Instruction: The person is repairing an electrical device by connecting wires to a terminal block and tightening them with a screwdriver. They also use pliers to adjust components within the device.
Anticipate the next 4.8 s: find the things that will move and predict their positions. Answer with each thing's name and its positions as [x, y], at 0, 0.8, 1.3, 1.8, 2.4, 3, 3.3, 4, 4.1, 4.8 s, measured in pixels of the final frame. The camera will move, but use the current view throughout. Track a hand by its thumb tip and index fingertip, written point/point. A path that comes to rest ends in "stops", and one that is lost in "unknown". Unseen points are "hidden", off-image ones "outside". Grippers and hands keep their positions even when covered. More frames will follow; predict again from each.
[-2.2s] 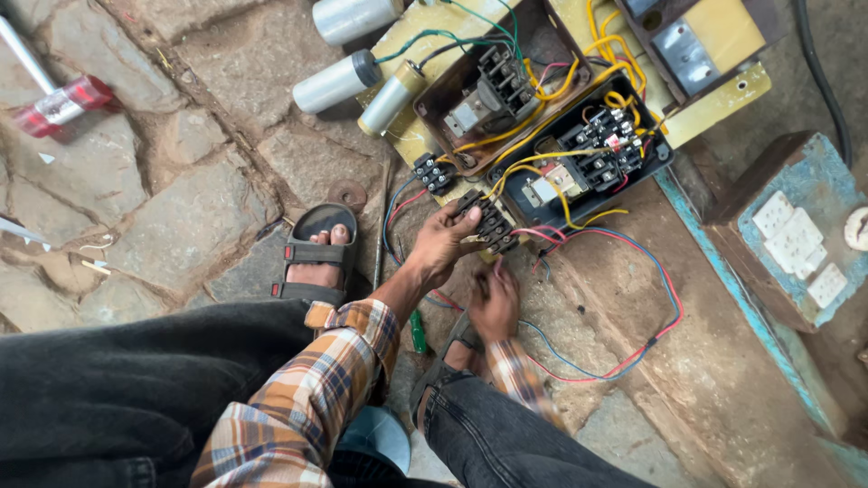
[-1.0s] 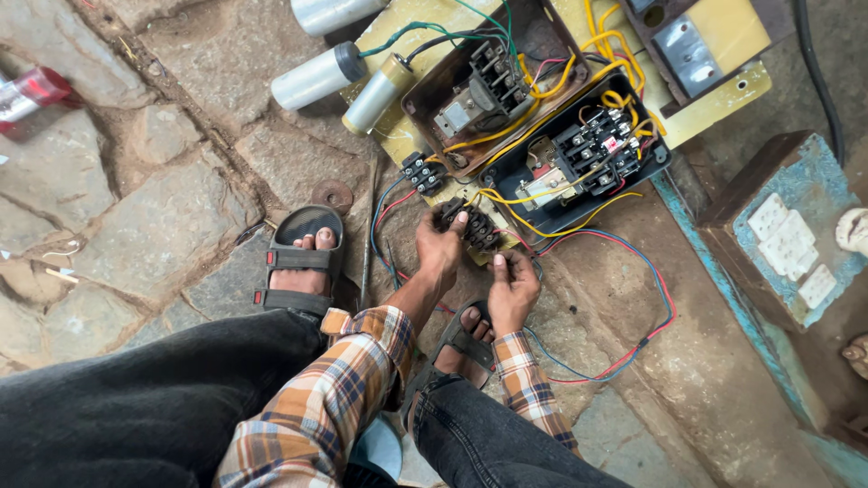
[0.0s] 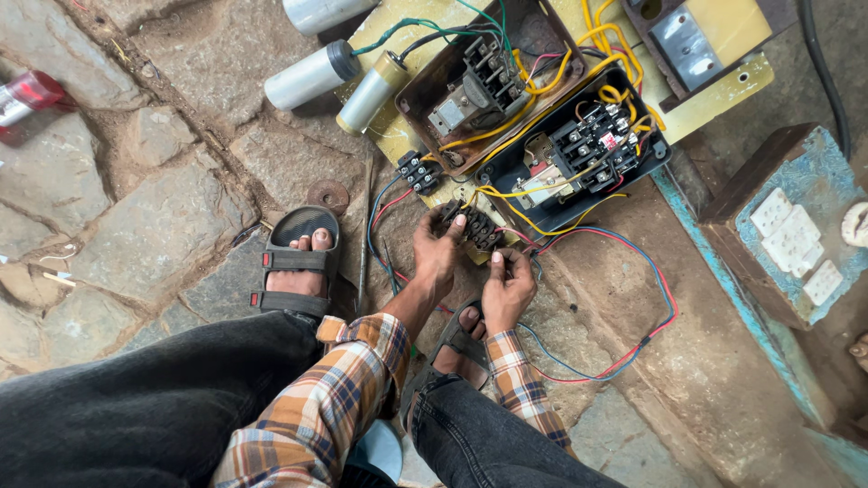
green-handled screwdriver with sleeved shaft: [407, 334] [407, 334] [407, 334] [407, 334] [447, 314] [452, 292] [445, 289] [516, 315] [517, 314] [495, 329]
left hand: [462, 217]/[448, 206] [467, 214]/[451, 195] [480, 240]/[462, 183] [398, 276]/[377, 292] [442, 288]/[440, 287] [438, 239]/[445, 257] [426, 235]/[441, 249] [484, 298]/[481, 288] [481, 299]/[481, 290] [478, 321]/[476, 312]
right hand: [496, 253]/[499, 253] [494, 249]/[499, 250] [499, 247]/[508, 240] [501, 245]/[509, 240] [495, 253]/[501, 246] [466, 298]/[453, 309] [461, 306]/[453, 299] [515, 319]/[520, 298] [515, 319]/[522, 297] [493, 330]/[499, 309]

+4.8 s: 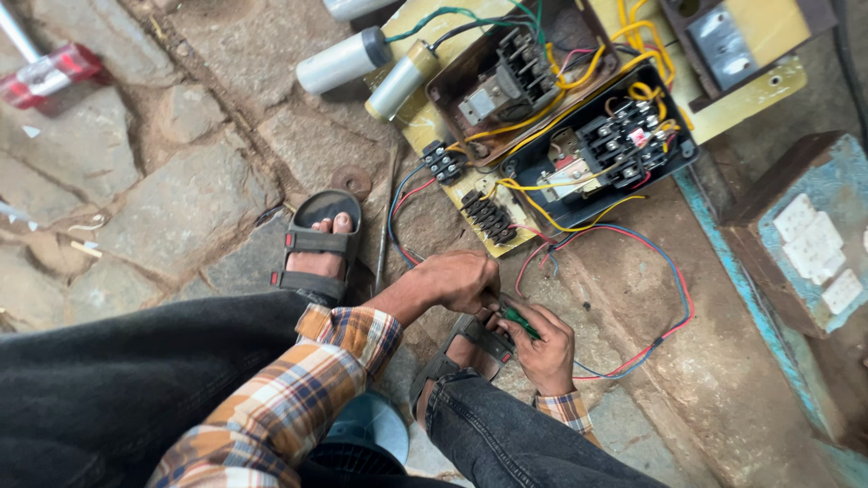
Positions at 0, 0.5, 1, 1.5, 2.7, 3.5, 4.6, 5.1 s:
black terminal block strip: [488, 217] [488, 217] [488, 217] [488, 217] [484, 199] [498, 179] stops
green-handled screwdriver with sleeved shaft: [509, 312] [509, 327] [493, 345] [522, 296] [423, 228] [442, 192] [453, 194] [426, 176]
left hand: [489, 307]/[488, 298] [483, 324]/[478, 312] [486, 348]/[483, 343] [503, 312]/[481, 312] [415, 243]/[404, 240] [400, 203]/[415, 196] [404, 204]/[404, 199] [382, 187]/[376, 191]
right hand: [505, 317]/[511, 296] [500, 335]/[502, 321] [487, 352]/[496, 333] [519, 318]/[515, 305] [452, 219]/[459, 219] [496, 207]/[490, 197] [475, 205]/[468, 199] [477, 199]/[484, 188]

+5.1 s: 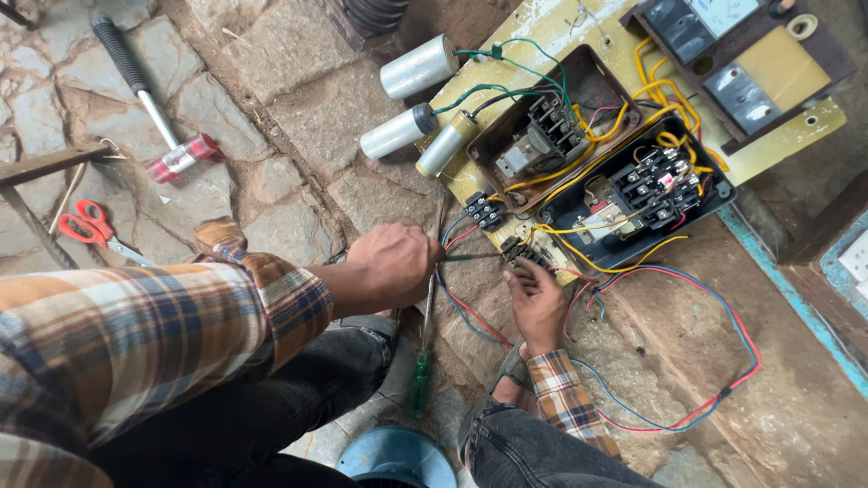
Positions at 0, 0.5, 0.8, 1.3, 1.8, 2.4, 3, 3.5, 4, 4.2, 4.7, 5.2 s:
green-handled screwdriver with sleeved shaft: [448, 259] [448, 248] [451, 250] [461, 249] [459, 248] [465, 249] [461, 253] [474, 253] [479, 256] [478, 254] [474, 255] [482, 253]
left hand: [417, 263]/[413, 267] [426, 264]/[424, 258] [431, 272]/[428, 264] [440, 271]/[436, 263] [443, 268]/[436, 263] [442, 268]/[439, 262] [438, 276]/[437, 268] [453, 282]/[449, 279] [459, 284]/[450, 279] [463, 282]/[455, 269] [457, 285]/[451, 275] [466, 281]/[457, 273]
right hand: [510, 274]/[517, 263] [514, 264]/[532, 242] [515, 259]/[535, 241] [523, 262]/[539, 242] [521, 259]/[539, 239] [521, 256]/[542, 237] stops

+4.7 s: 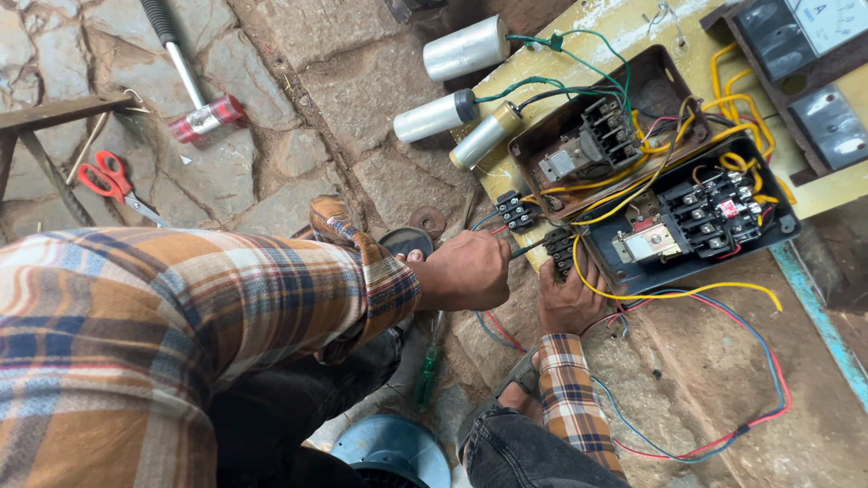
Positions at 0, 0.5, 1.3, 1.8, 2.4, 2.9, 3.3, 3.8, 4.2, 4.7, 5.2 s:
green-handled screwdriver with sleeved shaft: [514, 253] [523, 252] [537, 243] [546, 238] [552, 237] [548, 239] [541, 232] [551, 232] [541, 232] [534, 233] [518, 237]
left hand: [493, 282]/[487, 271] [503, 279]/[493, 269] [554, 259]/[546, 252] [530, 262]/[518, 247] [524, 252]/[516, 252] [530, 269]/[520, 268] [549, 230]/[541, 244] [533, 246]/[521, 249] [509, 249]/[507, 252] [516, 234]/[503, 251] [505, 248]/[496, 246]
right hand: [555, 258]/[584, 242] [555, 257]/[581, 244] [552, 259]/[581, 238] [553, 255]/[583, 239] [554, 250]/[583, 234] [554, 248]/[577, 239] [558, 271]/[596, 271] [563, 273]/[601, 271] stops

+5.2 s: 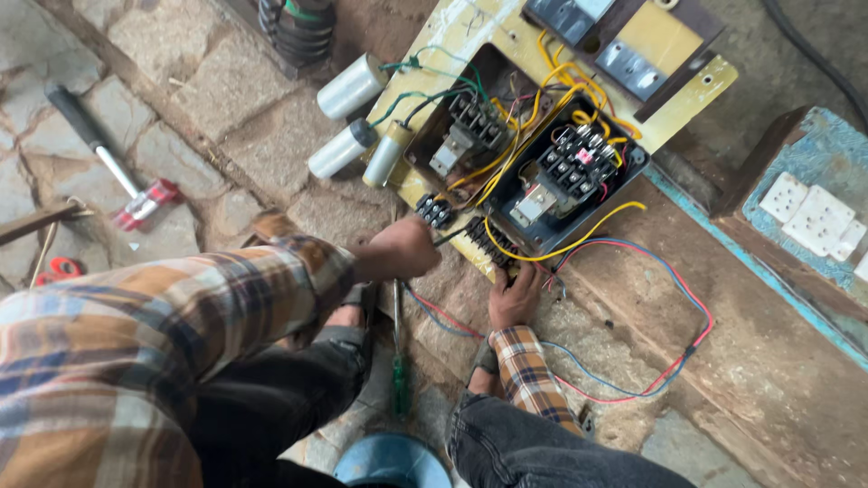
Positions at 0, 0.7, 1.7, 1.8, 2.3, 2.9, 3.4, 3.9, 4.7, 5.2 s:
green-handled screwdriver with sleeved shaft: [439, 241] [442, 253] [447, 247] [448, 249] [450, 232] [446, 239] [456, 245] [459, 238] [450, 253] hidden
left hand: [430, 254]/[423, 254] [440, 265]/[433, 259] [444, 260]/[435, 268] [439, 260]/[431, 274] [428, 257]/[427, 262] [424, 260]/[425, 252] [432, 262]/[426, 266] [447, 264]/[436, 266] [439, 267]/[433, 269] [451, 318]/[442, 314]
right hand: [498, 265]/[522, 254] [482, 260]/[527, 247] [487, 257]/[535, 248] [487, 257]/[535, 247] [489, 262]/[533, 250] [512, 272]/[529, 264] stops

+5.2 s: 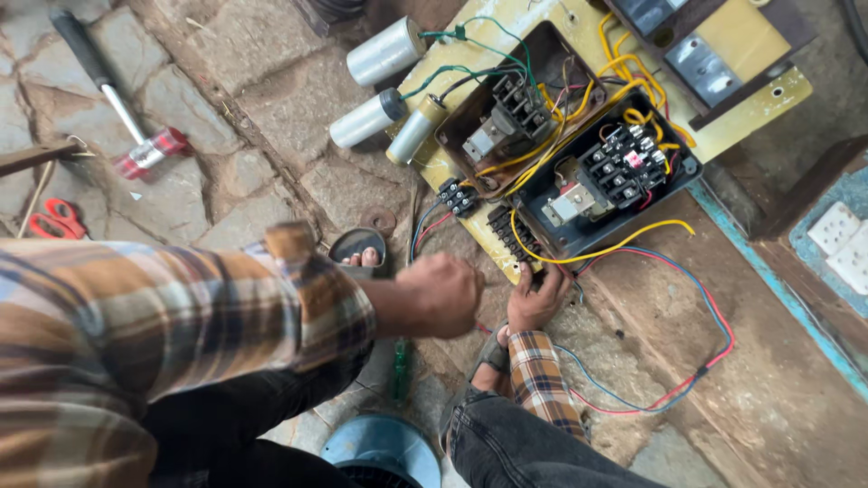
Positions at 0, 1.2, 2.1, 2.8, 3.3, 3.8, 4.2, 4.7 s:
green-handled screwdriver with sleeved shaft: hidden [512, 265] [503, 262] [520, 260] [518, 262] [525, 264] [514, 265] [526, 276]
left hand: [462, 299]/[452, 295] [488, 296]/[479, 277] [476, 283]/[473, 273] [498, 297]/[509, 270] [498, 295]/[495, 291] [519, 301]/[511, 294] [502, 294]/[495, 295] [525, 288]/[512, 305]

